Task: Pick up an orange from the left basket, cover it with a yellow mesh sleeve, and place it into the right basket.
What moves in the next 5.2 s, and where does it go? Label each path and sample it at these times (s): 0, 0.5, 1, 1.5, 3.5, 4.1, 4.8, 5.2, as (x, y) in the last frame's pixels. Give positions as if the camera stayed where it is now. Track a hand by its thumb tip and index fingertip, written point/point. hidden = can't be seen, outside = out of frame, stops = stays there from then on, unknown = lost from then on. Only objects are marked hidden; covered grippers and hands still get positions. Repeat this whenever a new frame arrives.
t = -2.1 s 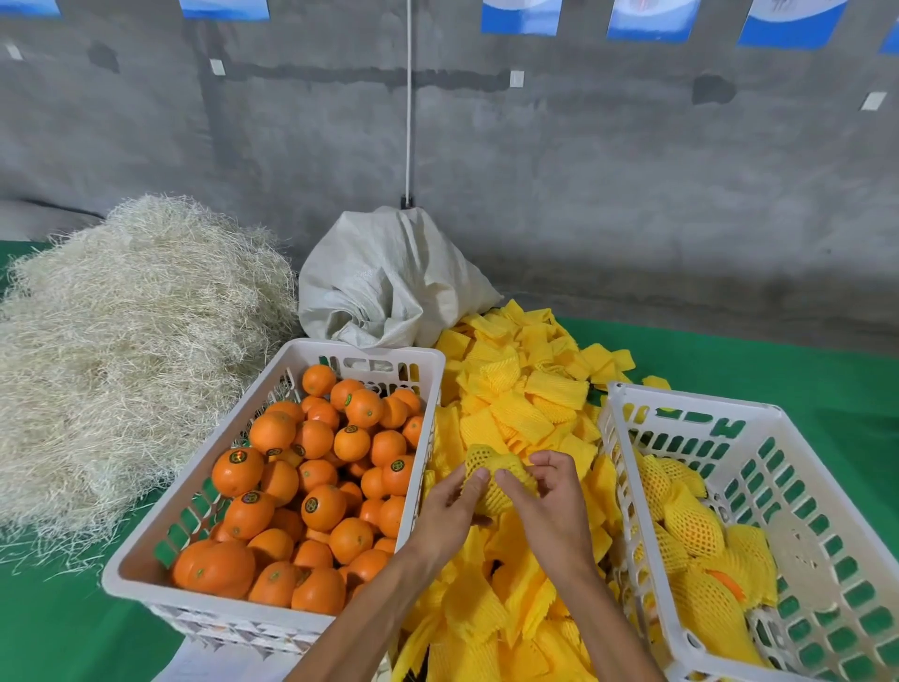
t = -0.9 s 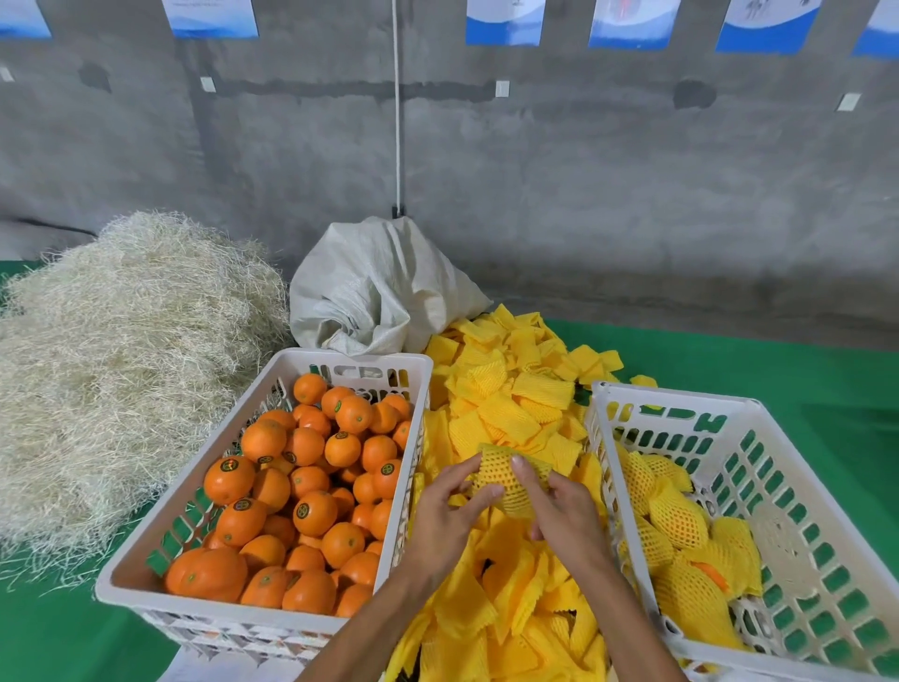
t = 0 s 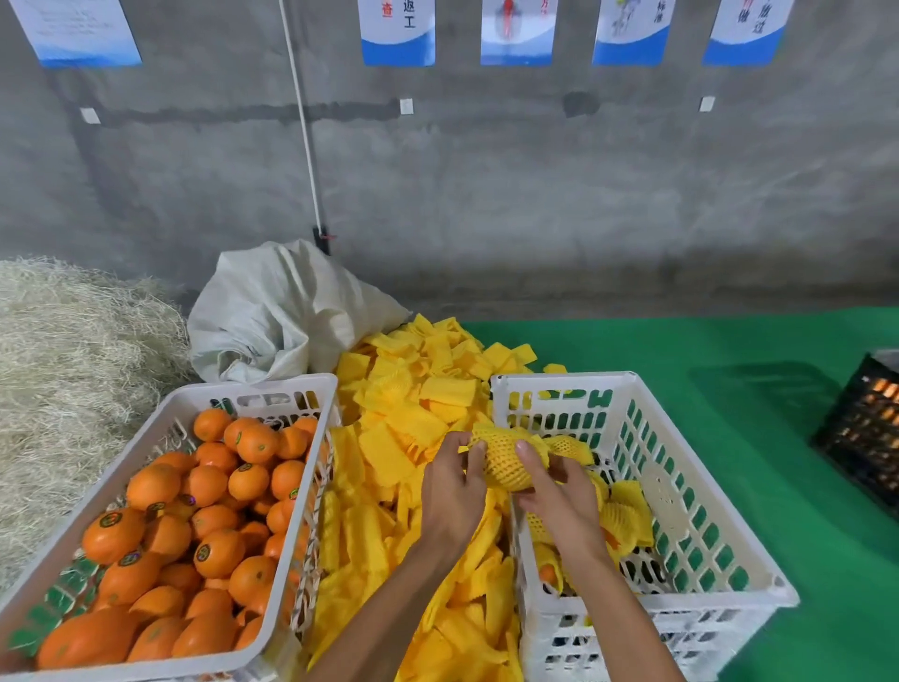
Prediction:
orange in yellow mesh sleeve: (508, 457) (594, 457) (606, 455) (596, 463) (585, 509) stops
orange with sticker: hidden hidden hidden hidden (290, 448) (352, 489) (368, 501) (351, 496)
yellow mesh sleeve: hidden hidden hidden hidden (366, 467) (388, 463) (393, 478) (394, 477)
left hand: (479, 439)/(476, 439) (553, 422)/(550, 429) (565, 422)/(562, 426) (535, 437)/(541, 438) (292, 441)/(292, 444) (361, 466)/(360, 464) (402, 492)/(382, 473) (379, 492)/(376, 480)
right hand: (521, 444)/(533, 458) (610, 449)/(613, 437) (588, 458)/(627, 444) (584, 473)/(613, 457) (386, 442)/(384, 438) (389, 463)/(397, 439) (399, 464)/(399, 475) (415, 456)/(412, 460)

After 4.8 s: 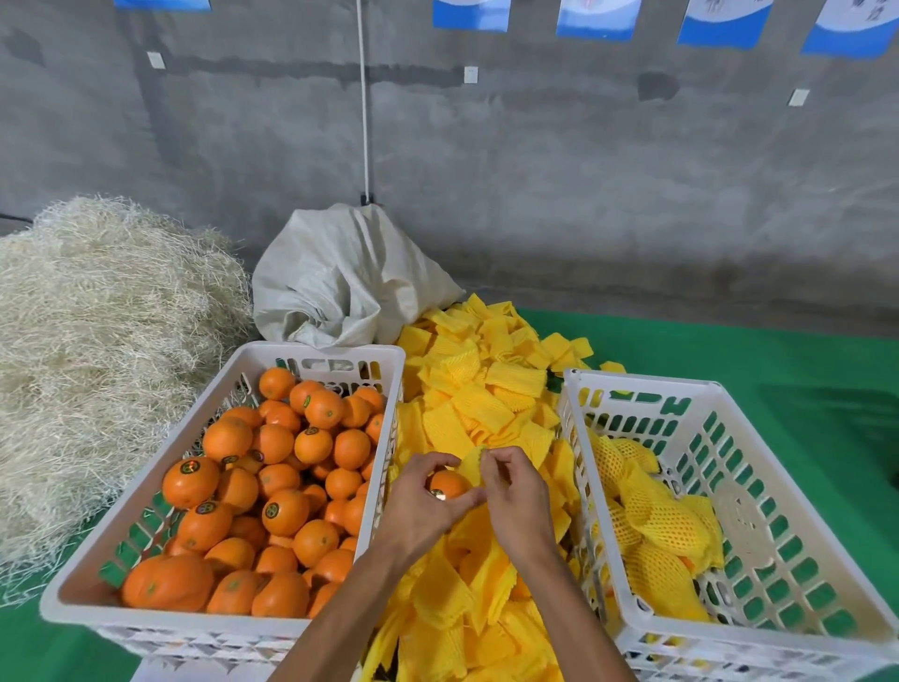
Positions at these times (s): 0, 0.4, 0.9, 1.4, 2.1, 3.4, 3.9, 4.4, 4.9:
orange with sticker: (448, 487) (429, 479) (428, 488) (446, 457) (469, 475) (439, 476) (460, 462) (469, 466) (505, 458)
yellow mesh sleeve: (475, 467) (475, 465) (481, 478) (510, 470) (503, 467) (438, 455) (457, 457) (466, 462) (506, 455)
left hand: (489, 483)/(460, 459) (457, 478)/(454, 466) (452, 469)/(450, 465) (451, 451)/(451, 464) (464, 463)/(466, 465) (450, 481)/(444, 471) (444, 480)/(455, 467) (467, 475)/(460, 463) (477, 451)/(486, 441)
right hand: (483, 453)/(480, 464) (501, 447)/(494, 450) (506, 453)/(489, 457) (540, 439)/(548, 445) (490, 452)/(482, 452) (434, 469)/(437, 462) (487, 436)/(479, 429) (507, 452)/(492, 448) (505, 444)/(533, 428)

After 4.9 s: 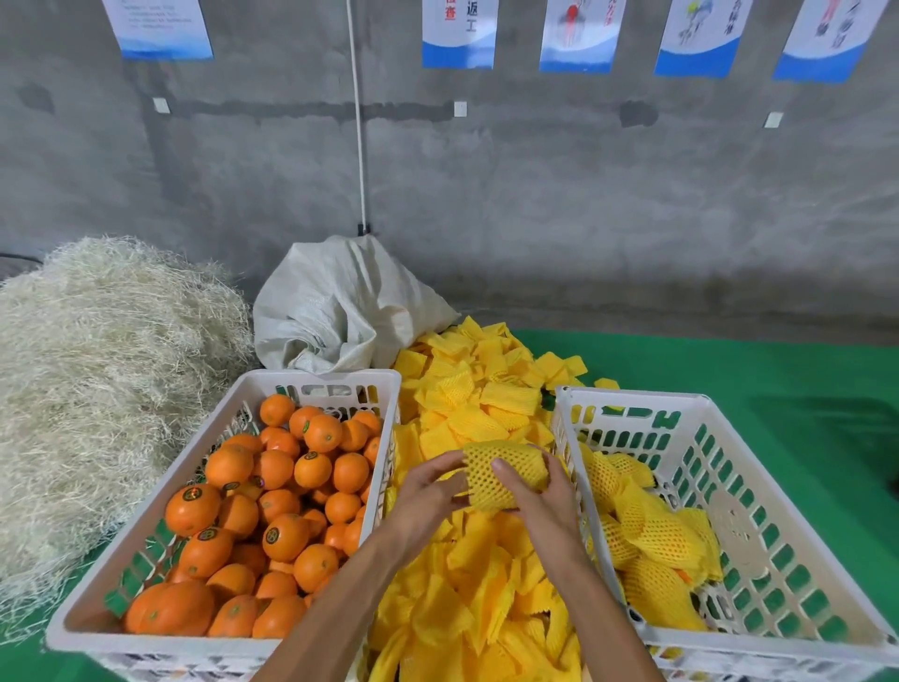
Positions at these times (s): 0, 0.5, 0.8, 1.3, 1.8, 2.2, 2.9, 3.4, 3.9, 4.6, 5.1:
orange with sticker: (501, 475) (613, 482) (618, 475) (665, 475) stops
yellow mesh sleeve: (501, 472) (614, 479) (620, 472) (664, 478) stops
orange with sticker: (285, 537) (285, 537) (285, 537) (285, 537) hidden hidden (434, 475) (441, 508) (442, 514) (445, 541) (448, 554)
yellow mesh sleeve: hidden hidden hidden hidden hidden hidden (468, 473) (468, 499) (472, 508) (489, 524) (496, 546)
left hand: (471, 468)/(479, 458) (625, 468)/(596, 469) (615, 458)/(603, 449) (424, 449)/(410, 434) (302, 526)/(286, 484) (298, 544)/(302, 497) (438, 466)/(429, 434) (476, 509)/(456, 482) (475, 516)/(463, 491) (468, 524)/(465, 511) (470, 530)/(457, 543)
right hand: (496, 460)/(524, 444) (660, 471)/(671, 463) (630, 492)/(648, 458) (461, 505)/(483, 459) (382, 538)/(403, 505) (395, 536)/(404, 509) (464, 475)/(473, 465) (480, 507)/(472, 504) (468, 514)/(480, 485) (513, 518)/(501, 513) (501, 509)/(485, 516)

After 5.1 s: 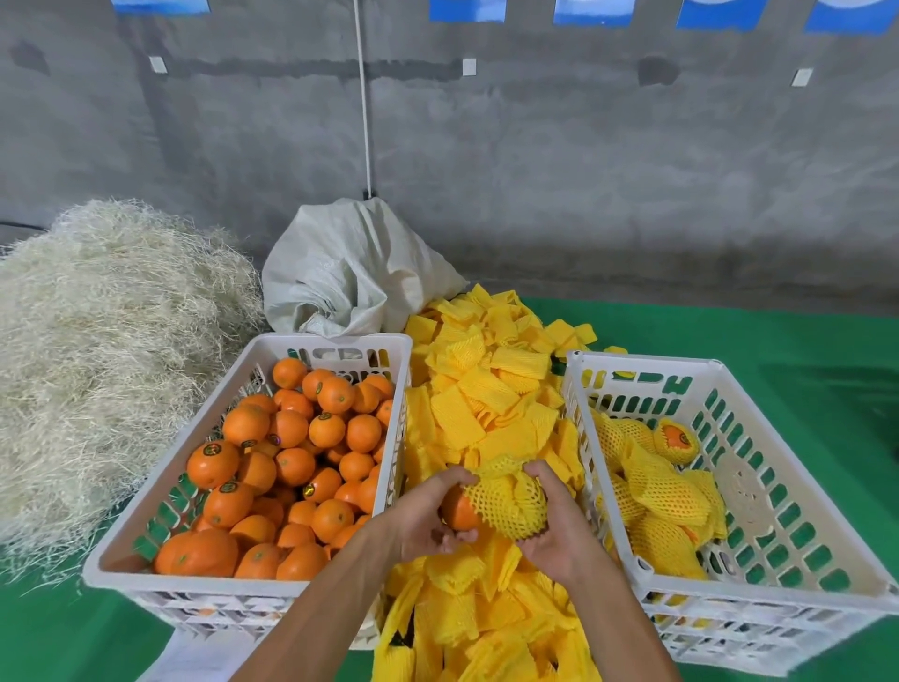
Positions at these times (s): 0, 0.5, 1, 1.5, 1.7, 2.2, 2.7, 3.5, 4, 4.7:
orange with sticker: (461, 508) (449, 472) (483, 479) (465, 466) (456, 459) (445, 448) (449, 441) (459, 441) (466, 448) (444, 447)
yellow mesh sleeve: (507, 501) (523, 466) (475, 449) (480, 450) (479, 483) (470, 438) (453, 435) (463, 435) (472, 432) (445, 437)
left hand: (482, 485)/(469, 498) (454, 458)/(453, 448) (488, 468)/(491, 458) (483, 462)/(466, 468) (480, 456)/(460, 468) (467, 444)/(457, 459) (469, 468)/(451, 442) (475, 460)/(452, 442) (488, 468)/(457, 417) (468, 464)/(432, 421)
right hand: (513, 465)/(497, 473) (558, 452)/(551, 455) (509, 456)/(506, 459) (501, 444)/(495, 464) (490, 448)/(489, 462) (476, 440)/(483, 443) (478, 468)/(486, 442) (476, 467)/(494, 427) (499, 449)/(503, 424) (470, 462)/(488, 419)

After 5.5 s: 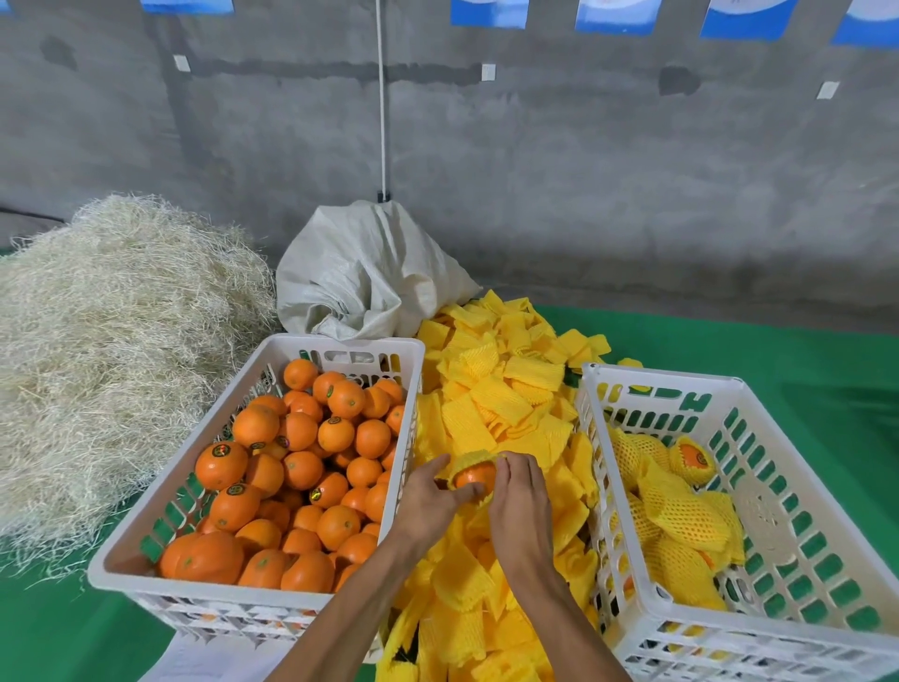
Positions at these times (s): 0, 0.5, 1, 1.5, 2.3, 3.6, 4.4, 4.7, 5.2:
orange with sticker: (475, 478) (468, 476) (463, 472) (470, 450) (663, 451) (672, 456) stops
yellow mesh sleeve: (471, 463) (469, 466) (460, 462) (470, 446) (669, 443) (670, 454) stops
orange with sticker: (339, 527) (339, 527) (339, 527) (339, 527) (339, 527) (343, 517) (356, 449) (443, 453) (470, 479)
yellow mesh sleeve: hidden hidden hidden hidden hidden hidden (460, 516) (488, 466) (483, 450)
left hand: (482, 481)/(447, 448) (470, 478)/(459, 457) (478, 471)/(450, 451) (463, 469)/(453, 437) (676, 431)/(661, 439) (355, 521)/(334, 502) (370, 436)/(355, 449) (441, 422)/(446, 437) (477, 468)/(482, 459)
right hand: (498, 467)/(496, 463) (474, 469)/(485, 439) (472, 476)/(477, 452) (492, 445)/(505, 436) (697, 471)/(693, 463) (429, 550)/(440, 533) (461, 503)/(458, 503) (498, 452)/(502, 459) (499, 477)/(501, 460)

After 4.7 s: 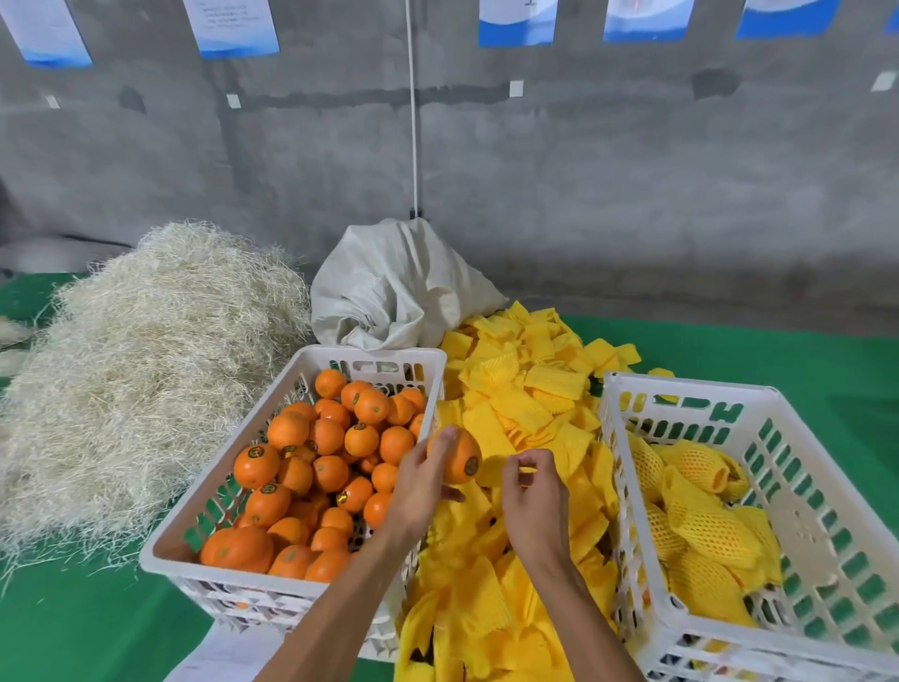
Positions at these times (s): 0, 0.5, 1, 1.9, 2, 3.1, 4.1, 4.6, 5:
orange with sticker: (455, 456) (482, 483) (471, 489) (470, 509) (475, 513) (515, 491) (495, 494) (481, 485) (477, 459)
yellow mesh sleeve: (503, 471) (498, 456) (496, 473) (512, 504) (519, 506) (546, 496) (505, 472) (493, 471) (479, 451)
left hand: (455, 427)/(462, 442) (491, 472)/(497, 464) (511, 475)/(494, 464) (492, 484)/(480, 492) (499, 489)/(495, 500) (519, 496)/(529, 496) (519, 520)/(489, 518) (500, 496)/(481, 514) (470, 475)/(480, 486)
right hand: (512, 458)/(517, 465) (513, 482)/(516, 466) (506, 487)/(507, 493) (526, 474)/(502, 480) (544, 470)/(511, 482) (512, 491)/(526, 478) (508, 467)/(517, 460) (499, 495)/(497, 473) (498, 472)/(513, 450)

